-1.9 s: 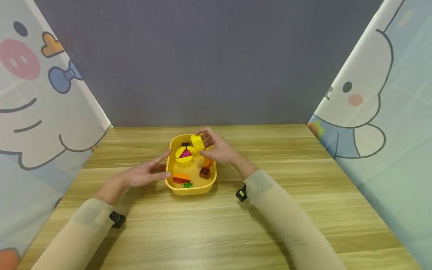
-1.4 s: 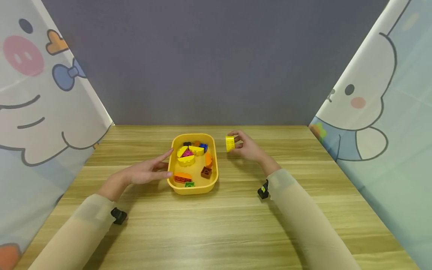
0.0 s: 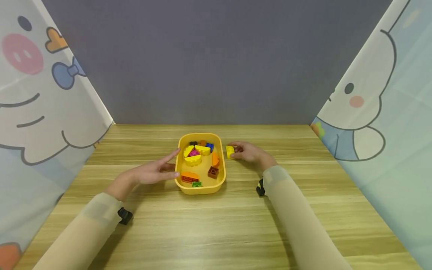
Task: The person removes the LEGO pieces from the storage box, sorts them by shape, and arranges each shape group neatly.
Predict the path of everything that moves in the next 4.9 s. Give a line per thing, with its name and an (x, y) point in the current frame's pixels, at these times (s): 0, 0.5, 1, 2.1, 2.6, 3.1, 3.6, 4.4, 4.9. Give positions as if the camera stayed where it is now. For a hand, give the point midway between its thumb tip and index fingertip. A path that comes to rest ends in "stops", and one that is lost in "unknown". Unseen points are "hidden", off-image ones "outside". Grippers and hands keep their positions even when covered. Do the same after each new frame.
orange curved brick: (190, 177) (190, 177) (190, 177) (190, 177) (190, 177) (192, 177) (191, 175) (195, 170) (195, 157)
right hand: (228, 151) (229, 151) (229, 140) (188, 167) (185, 179) (187, 175) (187, 178) (187, 173) (190, 162)

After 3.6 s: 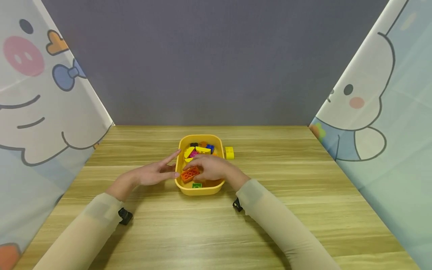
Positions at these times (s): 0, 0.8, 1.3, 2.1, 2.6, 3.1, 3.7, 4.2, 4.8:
orange curved brick: (190, 175) (194, 170) (194, 157) (229, 146) (244, 150) stops
right hand: (186, 178) (186, 173) (189, 162) (228, 148) (243, 151) stops

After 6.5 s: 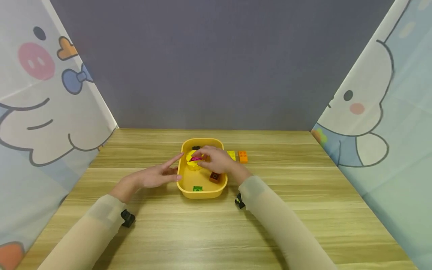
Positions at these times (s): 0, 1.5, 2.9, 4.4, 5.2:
yellow curved brick: (194, 165) (196, 159) (256, 152) (254, 157) (254, 156)
right hand: (193, 161) (194, 161) (258, 152) (256, 156) (213, 147)

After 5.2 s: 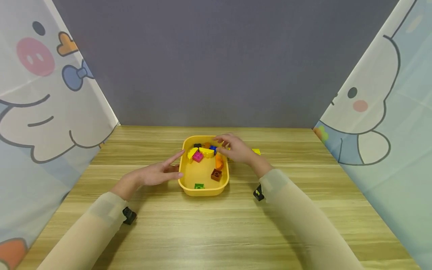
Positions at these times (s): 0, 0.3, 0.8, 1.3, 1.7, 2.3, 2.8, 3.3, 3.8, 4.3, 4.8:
yellow curved brick: (207, 152) (207, 152) (206, 151) (206, 153) (204, 153) (203, 152) (214, 141) (250, 140) (269, 149) (271, 153) (268, 154)
right hand: (214, 145) (202, 147) (200, 152) (199, 155) (199, 155) (200, 153) (212, 143) (250, 141) (270, 150) (272, 153) (271, 154)

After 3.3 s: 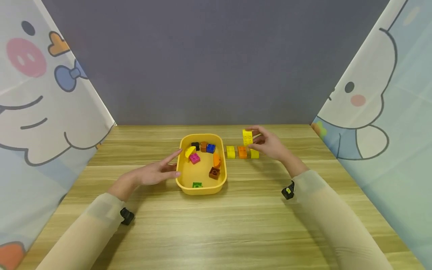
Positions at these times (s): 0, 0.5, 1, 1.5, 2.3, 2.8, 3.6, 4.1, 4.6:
yellow curved brick: (248, 138) (267, 147) (268, 150) stops
orange curved brick: (217, 160) (217, 160) (217, 160) (217, 160) (217, 160) (217, 160) (215, 160) (209, 163) (204, 167)
right hand: (248, 138) (268, 147) (270, 150) (269, 151) (267, 144) (237, 143) (213, 158) (209, 161) (201, 166)

